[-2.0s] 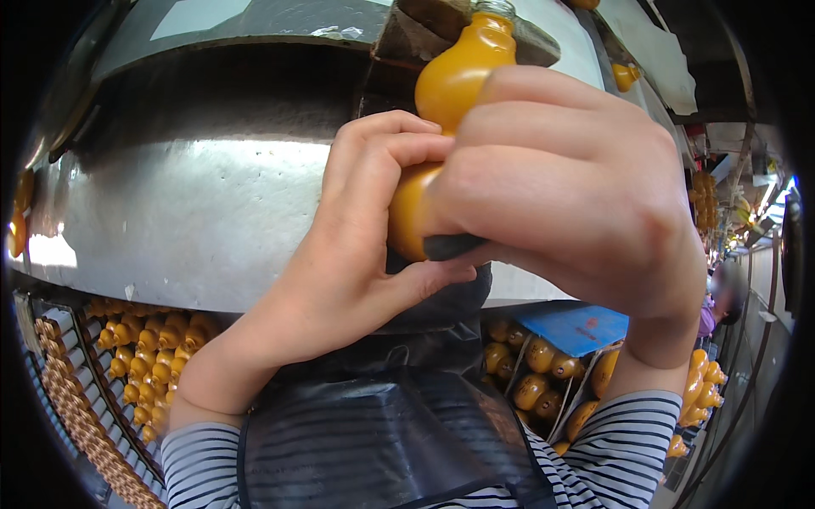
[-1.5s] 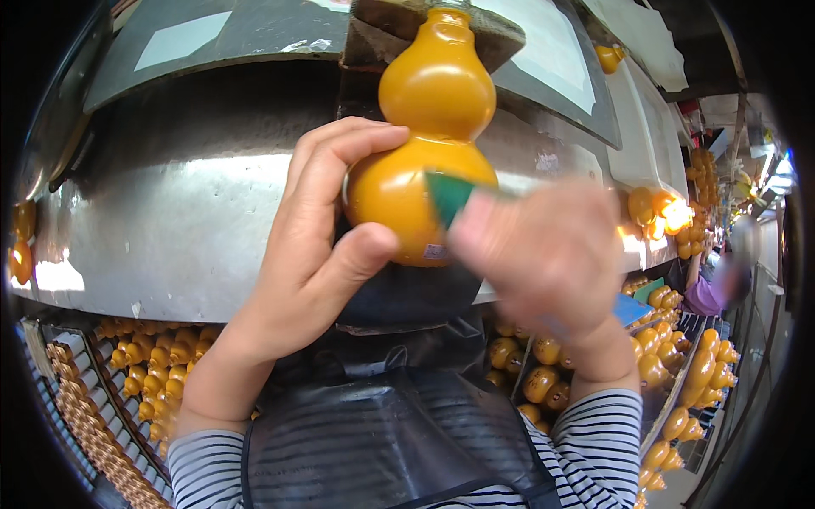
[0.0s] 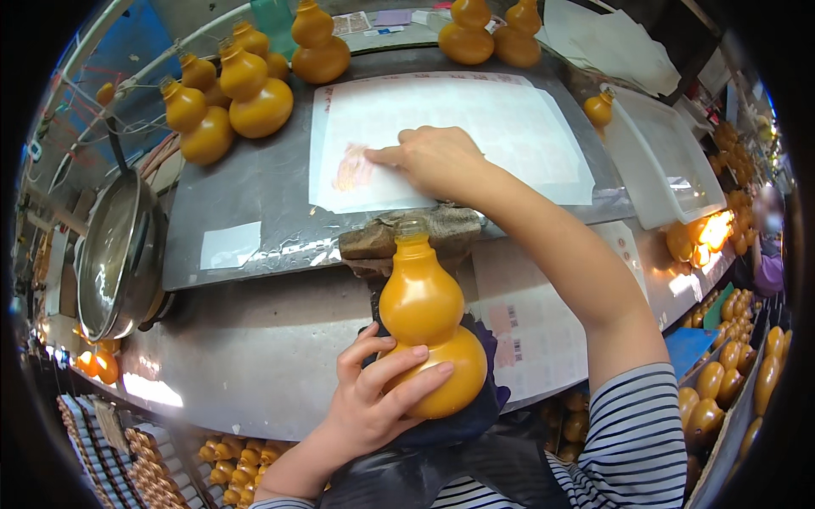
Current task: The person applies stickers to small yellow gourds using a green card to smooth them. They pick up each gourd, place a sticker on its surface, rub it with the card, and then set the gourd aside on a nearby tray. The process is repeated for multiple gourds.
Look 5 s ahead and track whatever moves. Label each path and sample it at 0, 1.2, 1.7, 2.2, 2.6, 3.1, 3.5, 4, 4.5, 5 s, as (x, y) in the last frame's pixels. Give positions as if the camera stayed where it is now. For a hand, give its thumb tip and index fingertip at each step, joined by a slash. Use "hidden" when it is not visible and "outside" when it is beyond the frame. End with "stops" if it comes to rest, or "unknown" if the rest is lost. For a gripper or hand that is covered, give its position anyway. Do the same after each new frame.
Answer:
green smoothing card: hidden (596, 310) hidden hidden hidden (487, 413) (552, 330) (504, 395) (523, 379) (513, 404)
gold lettering sticker: (355, 168) (564, 240) (439, 387) (432, 375) (435, 374) (433, 372) (439, 372) (439, 374) (437, 382) (439, 384)
left hand: (428, 406)/(450, 372) (421, 401)/(442, 351) (443, 404)/(399, 338) (429, 396)/(432, 365) (433, 402)/(436, 363) (423, 396)/(422, 359) (426, 403)/(421, 359) (426, 404)/(421, 357) (432, 394)/(386, 294) (401, 360)/(373, 279)
right hand: (408, 164)/(381, 153) (578, 267)/(572, 256) (477, 413)/(461, 403) (458, 392)/(453, 360) (460, 388)/(457, 348) (458, 385)/(453, 351) (562, 310)/(554, 286) (491, 398)/(506, 396) (496, 377)/(502, 336) (460, 356)/(467, 320)

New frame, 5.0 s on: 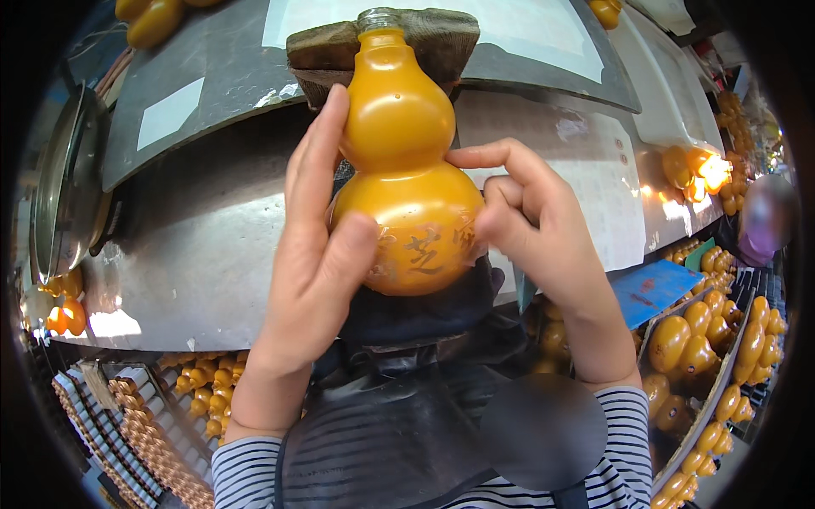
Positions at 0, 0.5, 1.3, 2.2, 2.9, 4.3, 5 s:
green smoothing card: (525, 288) (518, 282) (513, 278) (485, 172) (498, 220) (548, 255) (541, 250)
gold lettering sticker: (423, 251) (419, 246) (422, 244) (421, 234) stops
left hand: (368, 208)/(332, 101) (358, 221)/(330, 112) (367, 196)/(330, 104) (426, 251)/(324, 123) (427, 273)/(328, 142) (451, 268)/(376, 167) (458, 264)/(374, 161)
right hand: (455, 208)/(459, 170) (467, 210)/(450, 165) (467, 199)/(450, 169) (482, 126)/(471, 103) (507, 263)/(517, 270) (543, 265)/(557, 275) (539, 263)/(555, 271)

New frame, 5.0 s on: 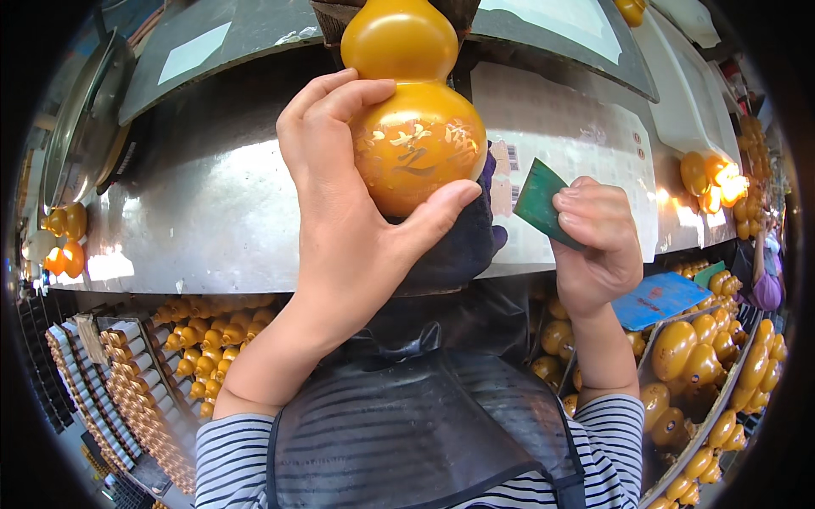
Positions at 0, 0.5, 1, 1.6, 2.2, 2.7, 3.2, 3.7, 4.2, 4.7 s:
yellow gourd-shaped bottle: (410, 92) (409, 91) (412, 94) (406, 98) (411, 109) (403, 99) (403, 99) (403, 94) (350, 135) (318, 139)
green smoothing card: (548, 204) (548, 211) (522, 212) (444, 199) (467, 94) (457, 137) (494, 208) (536, 189) (570, 151) (615, 236)
gold lettering sticker: (414, 146) (416, 147) (420, 149) (419, 154) (426, 166) (403, 171) (403, 171) (407, 157) (367, 195) (335, 201)
round blue logo sticker: (641, 153) (641, 153) (641, 153) (641, 153) (641, 153) (641, 153) (641, 153) (641, 153) (641, 153) (626, 177)
left hand: (456, 200)/(376, 74) (403, 215)/(364, 90) (402, 159)/(376, 100) (387, 185)/(375, 104) (440, 201)/(369, 99) (270, 123)/(297, 63) (249, 135)/(260, 89) (455, 205)/(384, 86) (286, 105)/(287, 73) (236, 92)/(262, 81)
right hand: (544, 222)/(561, 223) (540, 227)/(560, 227) (518, 224)/(558, 170) (436, 215)/(415, 156) (454, 103)/(461, 59) (477, 184)/(482, 171) (491, 242)/(506, 261) (509, 204)/(535, 158) (575, 155)/(573, 141) (624, 202)/(620, 184)

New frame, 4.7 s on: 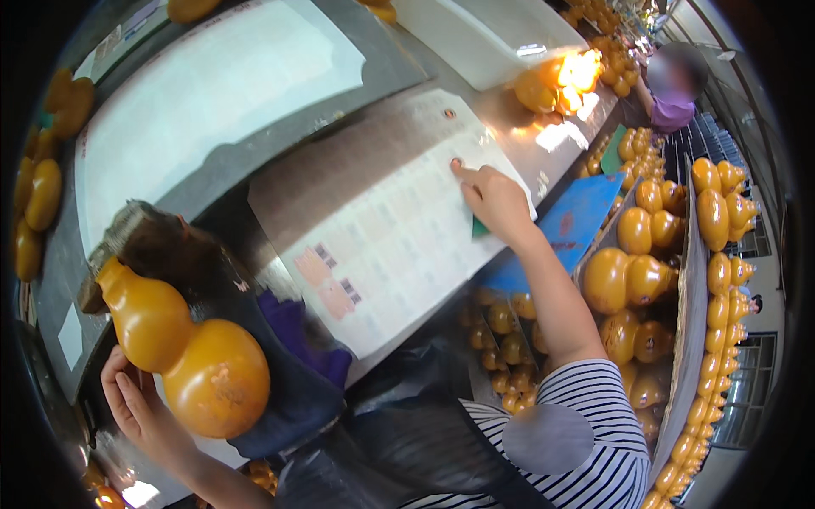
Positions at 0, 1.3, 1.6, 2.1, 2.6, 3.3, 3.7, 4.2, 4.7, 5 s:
yellow gourd-shaped bottle: (186, 351) (202, 342) (201, 344) (202, 345) (201, 347) (203, 340) (203, 346) (203, 342) (209, 338) (202, 339)
green smoothing card: (480, 225) hidden hidden (224, 344) (224, 346) (225, 342) (222, 341) (214, 211) (119, 296) (123, 301)
gold lettering sticker: (227, 392) (223, 409) (220, 411) (222, 410) (221, 413) (229, 410) (223, 412) (224, 408) (233, 410) (225, 413)
round blue logo sticker: (457, 164) (146, 320) (147, 327) (143, 334) (145, 336) (146, 335) (145, 337) (151, 327) (160, 326) (153, 332)
left hand: (117, 373)/(123, 350) (127, 343)/(125, 291) (144, 326)/(133, 292) (152, 328)/(136, 292) (149, 321)/(137, 292) (158, 324)/(138, 296) (150, 323)/(140, 295) (151, 327)/(137, 294) (190, 326)/(139, 289) (188, 330)/(139, 295)
right hand: (469, 188)/(457, 173) (250, 300)/(154, 299) (206, 303)/(163, 290) (154, 325)/(184, 301) (152, 318)/(182, 296) (156, 327)/(184, 301) (149, 317)/(183, 298) (152, 185)/(171, 182) (128, 290)/(84, 288) (134, 294)/(90, 292)

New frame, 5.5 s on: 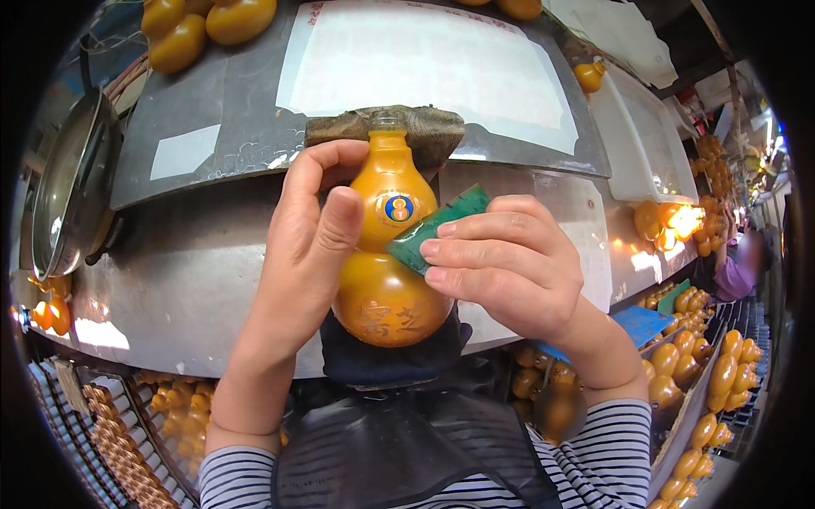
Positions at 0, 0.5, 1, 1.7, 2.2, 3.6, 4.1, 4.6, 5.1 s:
yellow gourd-shaped bottle: (391, 249) (392, 252) (391, 250) (396, 250) (403, 258) (393, 258) (382, 251) (423, 330) (687, 419)
green smoothing card: (436, 232) (389, 172) (490, 163) (483, 283) (480, 303) (454, 339) (467, 242) (628, 356) (700, 420)
gold lettering sticker: (401, 317) (405, 324) (407, 310) (401, 284) (399, 291) (403, 297) (388, 314) hidden hidden
round blue logo sticker: (399, 207) (405, 217) (400, 198) (393, 192) (396, 204) (395, 201) (381, 208) (406, 314) (694, 417)
left hand: (358, 189)/(365, 149) (417, 236)/(364, 155) (392, 252)/(360, 159) (354, 265)/(356, 189) (426, 314)/(376, 225) (357, 339)/(349, 248) (344, 242)/(334, 194) (327, 252)/(342, 218) (421, 322)/(434, 289)
right hand: (447, 280)/(445, 272) (392, 173)/(359, 137) (475, 157)/(481, 118) (493, 295)/(495, 287) (479, 328)/(482, 334) (437, 374)/(430, 373) (457, 236)/(465, 194) (395, 190)/(425, 179) (745, 396)/(737, 373)

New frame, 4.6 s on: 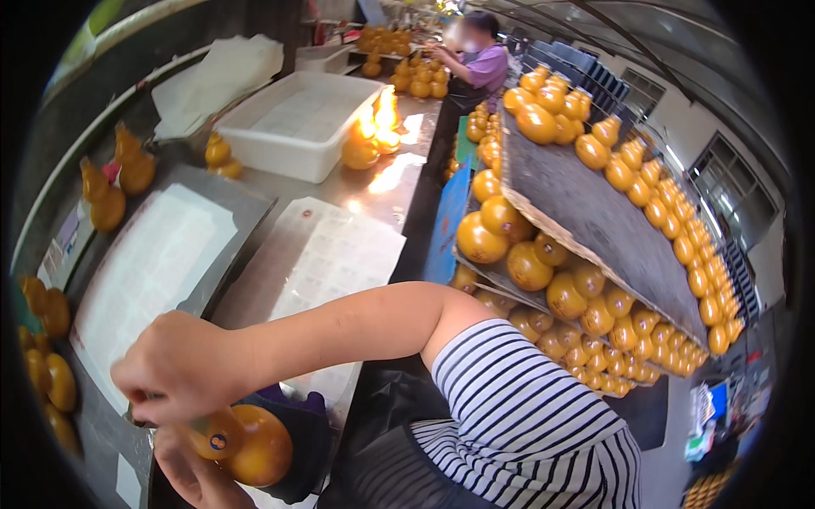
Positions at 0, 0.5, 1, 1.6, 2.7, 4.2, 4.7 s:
yellow gourd-shaped bottle: (236, 439) (401, 287) (585, 147) hidden hidden hidden hidden
green smoothing card: (298, 334) (459, 241) (596, 133) (284, 101) hidden (161, 353) (143, 306)
round blue logo sticker: (218, 442) (421, 267) hidden hidden hidden hidden hidden
yellow gourd-shaped bottle: (222, 158) (222, 158) (222, 158) (222, 158) (128, 273) hidden hidden
left hand: (179, 450)/(172, 430) (207, 442)/(201, 424) (206, 417)/(210, 407) (193, 437)/(196, 430) (218, 457)/(139, 458) unknown
right hand: (152, 408)/(155, 392) (411, 193)/(418, 179) (603, 110)/(606, 115) (268, 83)/(268, 83) (133, 142)/(131, 124) (150, 370)/(139, 364) (120, 320)/(120, 307)

